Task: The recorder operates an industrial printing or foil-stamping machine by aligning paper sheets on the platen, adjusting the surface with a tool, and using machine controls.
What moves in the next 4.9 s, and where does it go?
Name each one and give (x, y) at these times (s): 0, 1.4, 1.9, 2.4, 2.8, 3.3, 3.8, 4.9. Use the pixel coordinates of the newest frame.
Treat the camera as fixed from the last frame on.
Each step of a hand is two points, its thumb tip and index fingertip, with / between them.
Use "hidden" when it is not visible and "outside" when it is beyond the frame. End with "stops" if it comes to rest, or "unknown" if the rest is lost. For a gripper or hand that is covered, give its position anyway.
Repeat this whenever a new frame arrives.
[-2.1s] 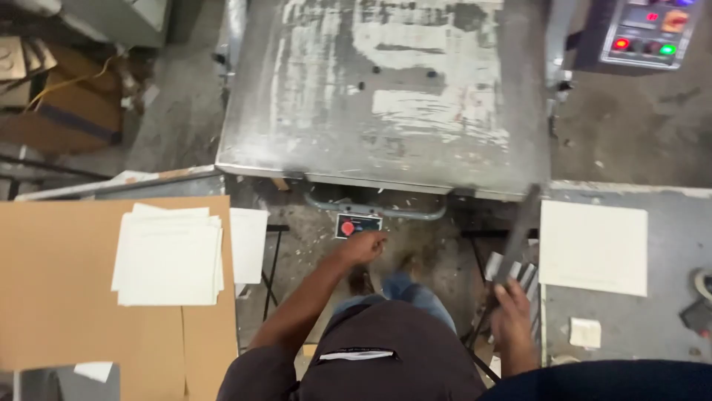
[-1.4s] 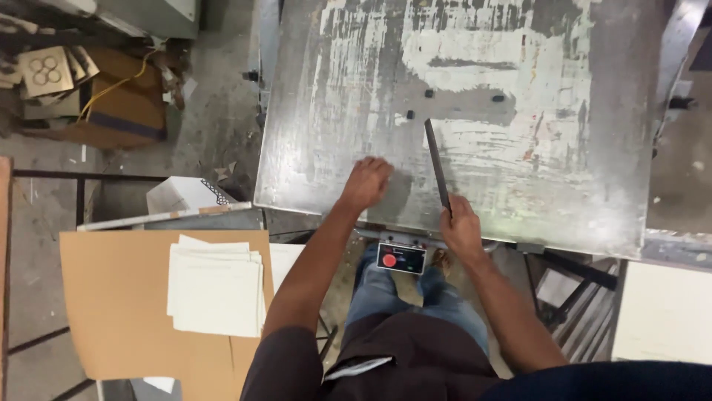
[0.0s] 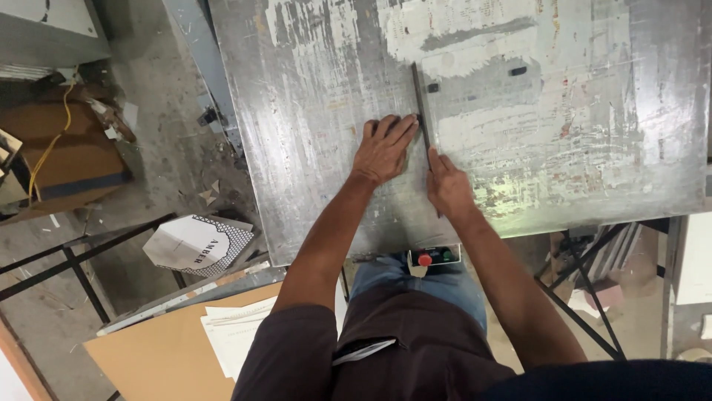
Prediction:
long flat metal file: (425, 134) (421, 129) (422, 130) (427, 165) (424, 145) (424, 157) (426, 170) (421, 134)
right hand: (432, 177)/(433, 151) (427, 168)/(428, 142) (428, 165)/(429, 140) (430, 199)/(433, 173) (429, 180)/(431, 155) (426, 189)/(428, 165) (429, 203)/(431, 175) (429, 173)/(429, 148)

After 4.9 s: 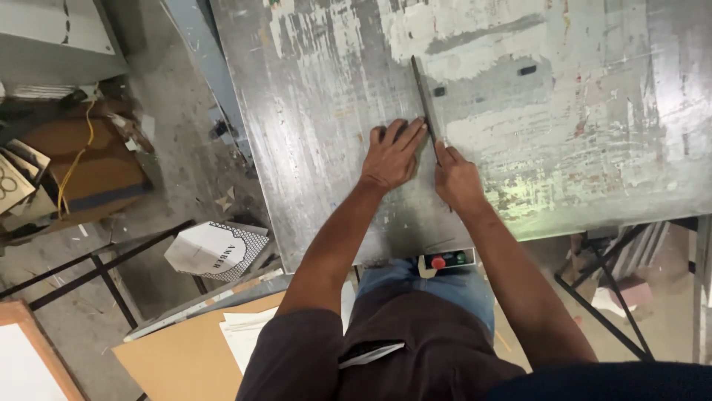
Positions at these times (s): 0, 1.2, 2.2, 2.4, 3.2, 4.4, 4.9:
long flat metal file: (431, 129) (431, 131) (529, 180) (594, 165) (582, 163) (431, 158) (424, 128)
left hand: (409, 157)/(422, 126) (411, 157)/(422, 129) (409, 152)/(412, 127) (410, 151)/(410, 131) (400, 142)/(405, 122) (399, 149)/(415, 122) (400, 150)/(415, 123)
right hand: (441, 169)/(440, 144) (441, 174)/(441, 146) (519, 222)/(524, 205) (573, 219)/(583, 199) (579, 204)/(585, 181) (436, 190)/(439, 167) (430, 164)/(432, 138)

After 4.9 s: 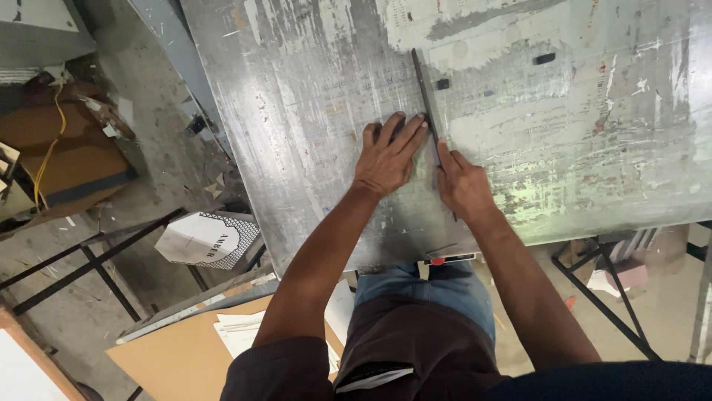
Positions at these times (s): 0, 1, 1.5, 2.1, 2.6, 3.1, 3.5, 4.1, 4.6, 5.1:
long flat metal file: (433, 130) (431, 127) (434, 143) (436, 163) (431, 138) (432, 132) (477, 195) (519, 182) (517, 189) (655, 265)
left hand: (404, 155)/(422, 124) (407, 153)/(423, 124) (408, 158)/(423, 125) (405, 157)/(421, 125) (404, 158)/(421, 127) (408, 156)/(422, 124) (401, 158)/(417, 127) (397, 156)/(399, 136) (399, 173)/(407, 145) (459, 271)/(470, 254)
right hand: (439, 172)/(442, 142) (438, 174)/(441, 146) (440, 186)/(442, 157) (438, 196)/(443, 168) (439, 181)/(442, 153) (438, 181)/(439, 154) (476, 234)/(486, 211) (506, 219)/(517, 197) (517, 230)/(533, 207) (627, 287)/(657, 276)

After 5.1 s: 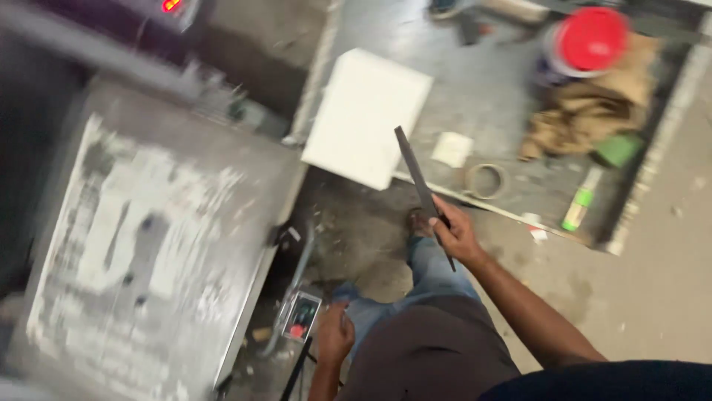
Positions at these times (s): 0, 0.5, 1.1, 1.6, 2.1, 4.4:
long flat metal file: (424, 194) (642, 124) hidden hidden hidden hidden
white printed paper sheets: (367, 117) (367, 117) (367, 117) (367, 117) (438, 123) (456, 130)
left hand: (340, 318)/(334, 300) (361, 260)/(358, 243) (369, 284)/(360, 275) (402, 309)/(399, 308) (400, 337)/(399, 338) (371, 303)/(372, 309)
right hand: (434, 222)/(434, 198) (619, 142)/(642, 125) (661, 82)/(666, 76) (571, 125)/(572, 119) (439, 165)/(437, 125) unknown

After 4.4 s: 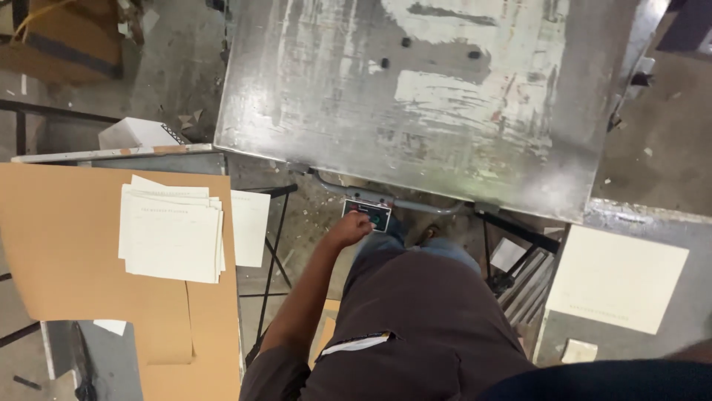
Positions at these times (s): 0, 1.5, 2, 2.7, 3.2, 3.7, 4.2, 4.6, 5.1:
white printed paper sheets: (617, 278) (421, 120) (422, 116) (421, 110) (422, 105) (421, 102) (415, 100) (399, 107) (394, 101)
left hand: (373, 228)/(363, 230) (375, 159)/(383, 158) (378, 158)/(381, 157) (375, 166)/(369, 139) (379, 166)/(371, 138) (377, 165)/(369, 138) (371, 211)/(371, 210) (383, 246)/(384, 237) (387, 238)/(383, 232)

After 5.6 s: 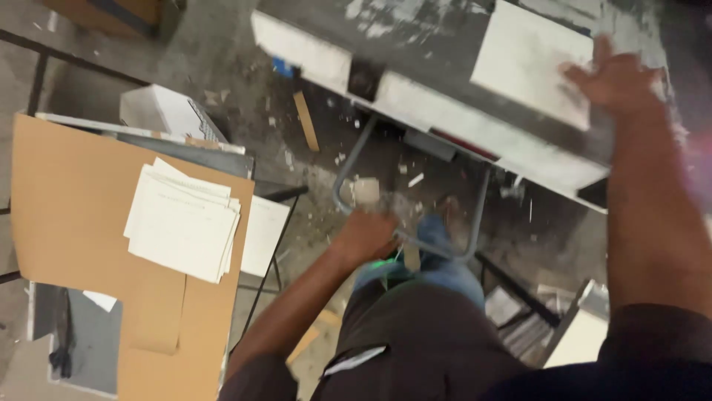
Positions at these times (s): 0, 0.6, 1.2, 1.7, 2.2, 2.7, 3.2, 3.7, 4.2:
white printed paper sheets: (534, 65) (534, 65) (534, 65) (534, 65) (513, 165) (515, 168) (515, 166) (516, 168) (491, 215)
left hand: (401, 237)/(393, 218) (345, 285)/(340, 287) (367, 243)/(365, 240) (427, 249)/(427, 246) (446, 199)/(436, 185) (447, 192)/(433, 188) (445, 185)/(437, 181) (438, 186)/(439, 181) (419, 242)/(408, 245)
right hand: (565, 86)/(604, 49) (504, 214)/(513, 189) (512, 292)/(522, 284) (512, 236)/(519, 218) (513, 227)/(535, 213) (517, 227)/(537, 216) (524, 225)/(540, 214) (531, 225)/(526, 223) (502, 262)/(499, 265)

